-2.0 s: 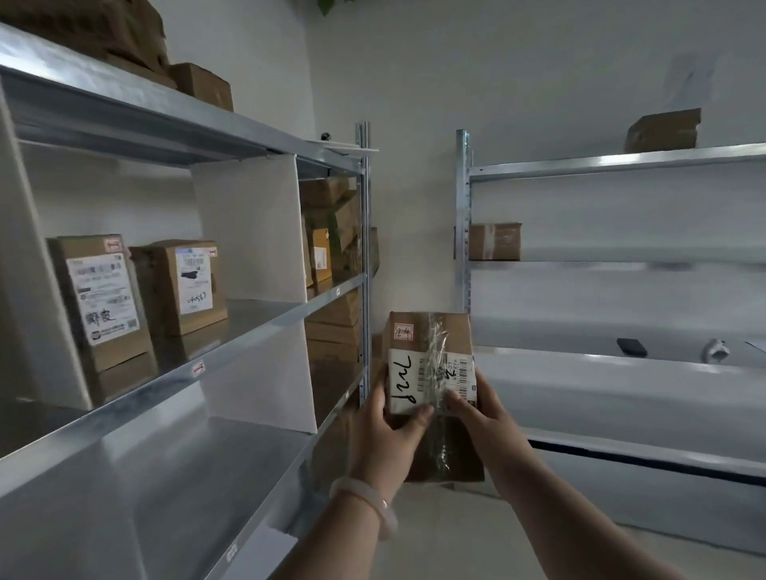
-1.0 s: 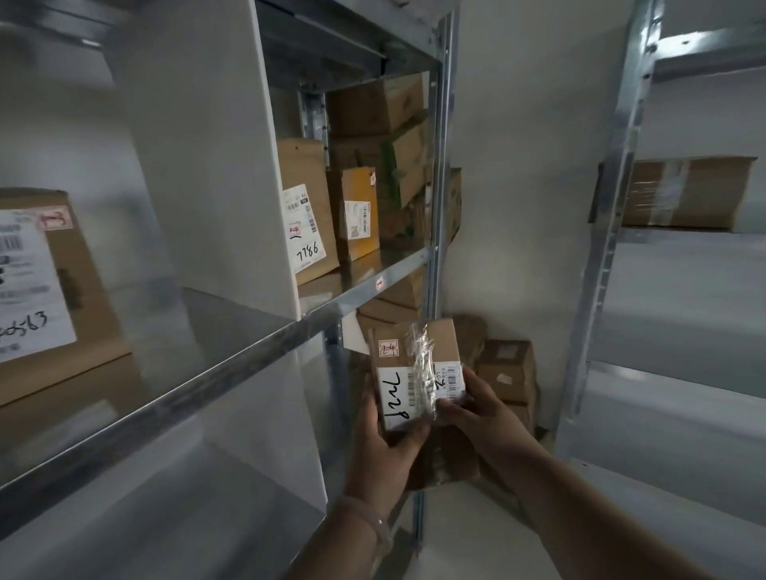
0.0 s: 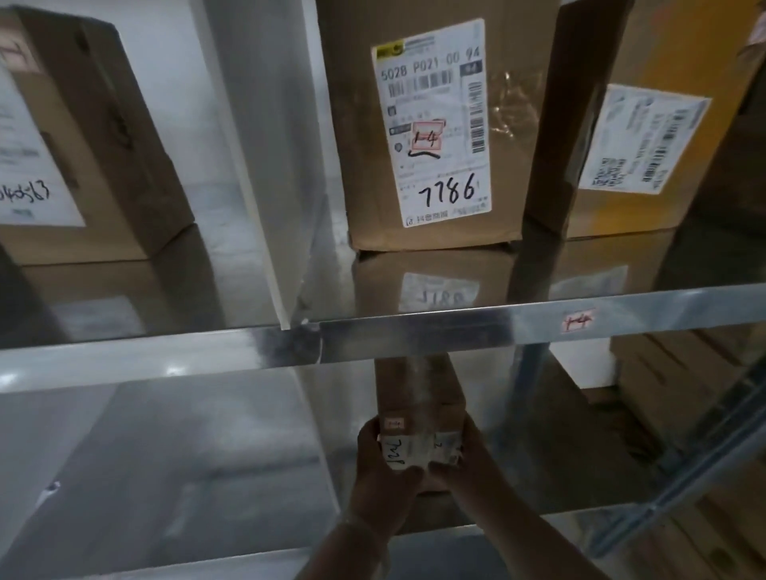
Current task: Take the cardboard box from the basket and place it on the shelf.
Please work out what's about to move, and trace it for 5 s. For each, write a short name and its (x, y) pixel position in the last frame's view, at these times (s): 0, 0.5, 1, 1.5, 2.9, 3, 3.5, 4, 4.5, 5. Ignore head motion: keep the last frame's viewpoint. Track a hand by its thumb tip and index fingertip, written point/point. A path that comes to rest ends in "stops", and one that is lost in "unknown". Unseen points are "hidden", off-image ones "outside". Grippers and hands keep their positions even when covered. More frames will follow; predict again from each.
left hand: (419, 470)/(394, 422) (435, 451)/(396, 407) (448, 518)/(426, 474) outside unknown
right hand: (423, 473)/(431, 426) (416, 460)/(422, 406) (440, 519)/(461, 462) outside unknown

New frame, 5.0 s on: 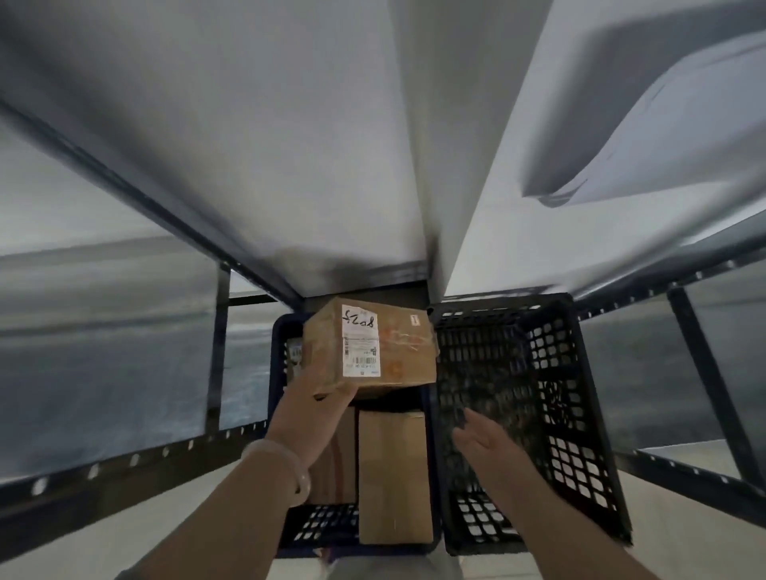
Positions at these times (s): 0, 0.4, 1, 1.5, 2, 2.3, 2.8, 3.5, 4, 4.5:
cardboard box marked 8025: (371, 347) (377, 352) (365, 372) (384, 366) hidden hidden hidden hidden hidden hidden
left hand: (358, 375)/(356, 342) (370, 317)/(364, 280) (353, 325)/(347, 326) (266, 335)/(324, 339) unknown
right hand: (450, 430)/(461, 412) (409, 394)/(404, 395) (397, 375)/(389, 372) (481, 354)/(443, 367) unknown

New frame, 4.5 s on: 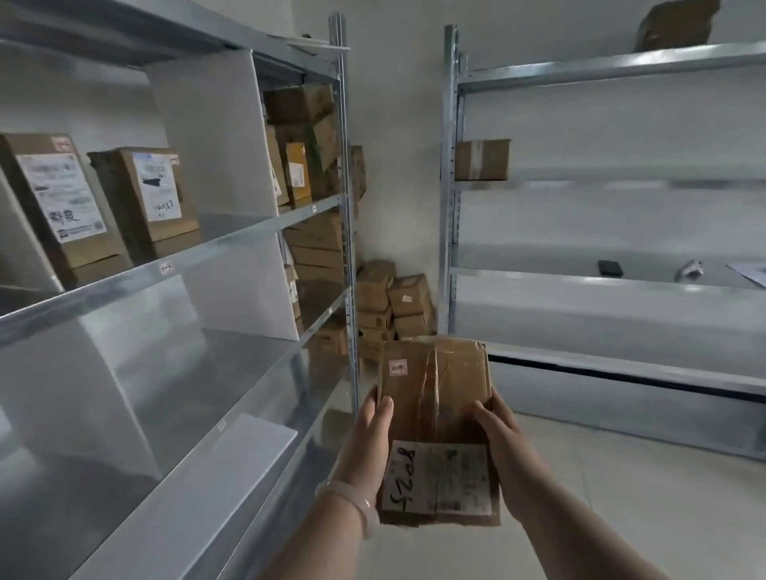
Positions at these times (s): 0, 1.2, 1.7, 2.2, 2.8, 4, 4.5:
cardboard box marked 8025: (437, 431) (386, 236) (348, 221) (332, 229) (324, 236) (338, 241) hidden
left hand: (396, 386)/(400, 381) (357, 246)/(357, 249) (324, 236)/(319, 243) (307, 243)/(310, 247) (298, 256)/(302, 264) (332, 322)/(316, 330) (355, 399)/(332, 430)
right hand: (473, 406)/(470, 379) (392, 233)/(384, 242) (356, 223)/(344, 235) (331, 237)/(319, 246) (315, 251)/(309, 259) (335, 305)/(322, 315) (334, 380)/(302, 399)

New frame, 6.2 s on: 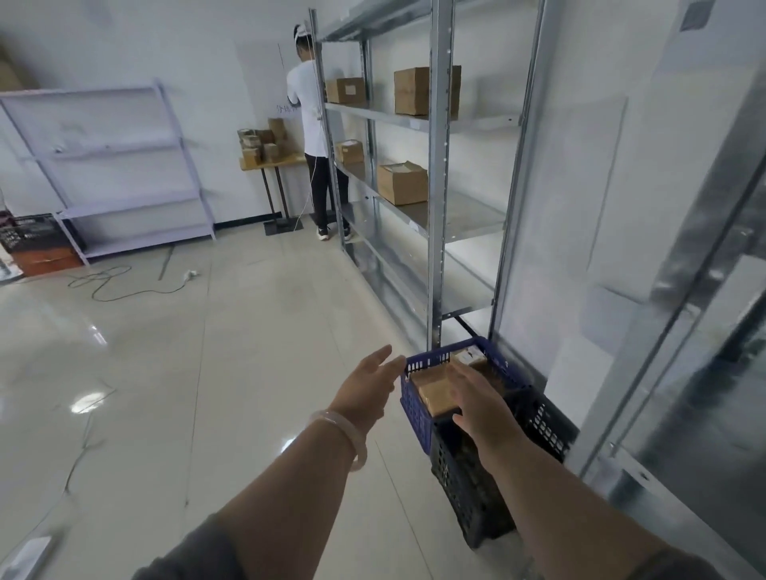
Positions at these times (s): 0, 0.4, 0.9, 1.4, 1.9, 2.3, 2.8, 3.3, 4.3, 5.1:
plain tan cardboard box: (439, 397) (439, 397) (439, 397) (439, 397) (439, 397) (439, 397) (446, 387) (480, 326) (440, 294) (378, 372)
left hand: (404, 355)/(395, 344) (402, 283)/(397, 281) (412, 252)/(413, 255) (438, 266)/(440, 262) (458, 314)/(461, 318) (445, 370)/(450, 369) (445, 370)/(448, 370) (472, 300)/(471, 317) (458, 248)/(462, 264) (403, 345)/(411, 388)
right hand: (447, 364)/(444, 358) (429, 293)/(431, 297) unknown

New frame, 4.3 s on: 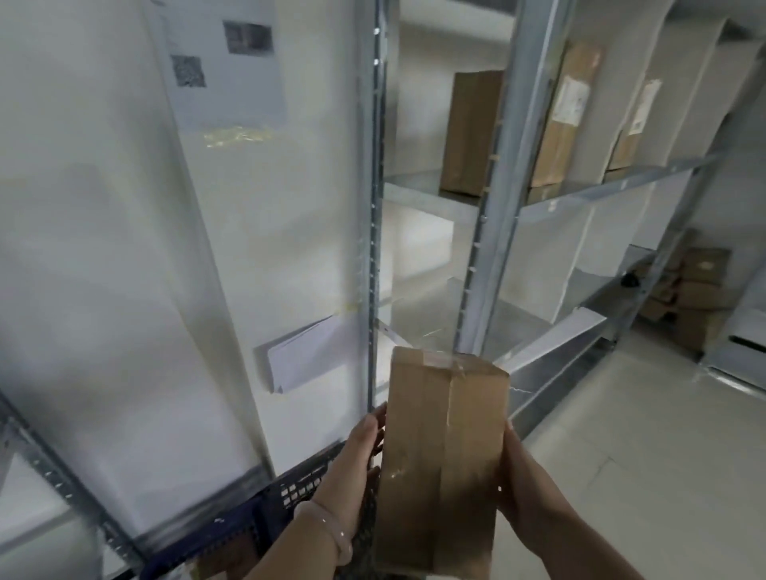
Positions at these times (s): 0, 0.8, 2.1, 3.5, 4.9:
plain tan cardboard box: (443, 464) (704, 482) outside (674, 264) (540, 270)
left hand: (373, 413)/(402, 414) (667, 454)/(667, 461) outside (669, 245)/(659, 233) (556, 268)/(536, 256)
right hand: (498, 409)/(478, 418) outside outside (704, 249)/(701, 231) (573, 259)/(562, 238)

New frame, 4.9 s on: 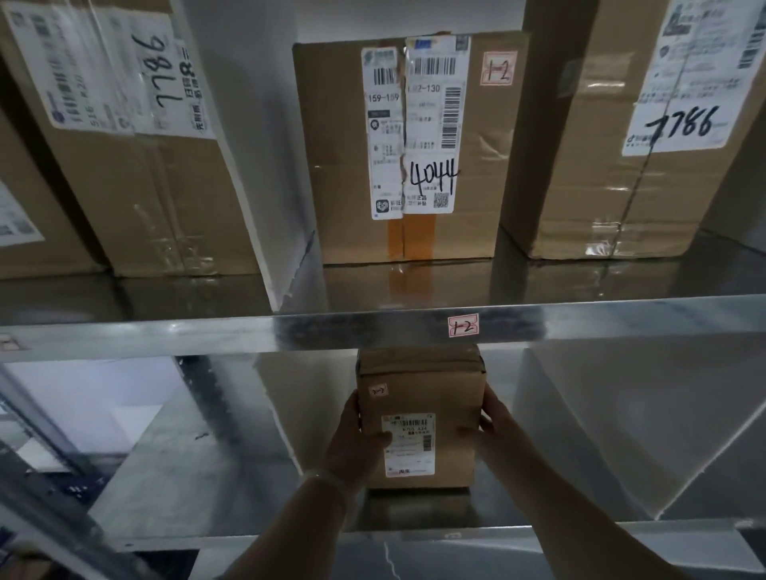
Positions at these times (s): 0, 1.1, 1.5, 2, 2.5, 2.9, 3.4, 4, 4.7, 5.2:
plain tan cardboard box: (420, 419) (417, 390) (417, 390) (417, 390) hidden hidden hidden hidden hidden hidden
left hand: (384, 440)/(374, 394) (416, 456)/(369, 421) (388, 546)/(355, 500) outside outside outside outside outside outside outside
right hand: (457, 438)/(456, 379) (475, 446)/(499, 399) (431, 543)/(429, 492) outside outside outside outside outside outside outside

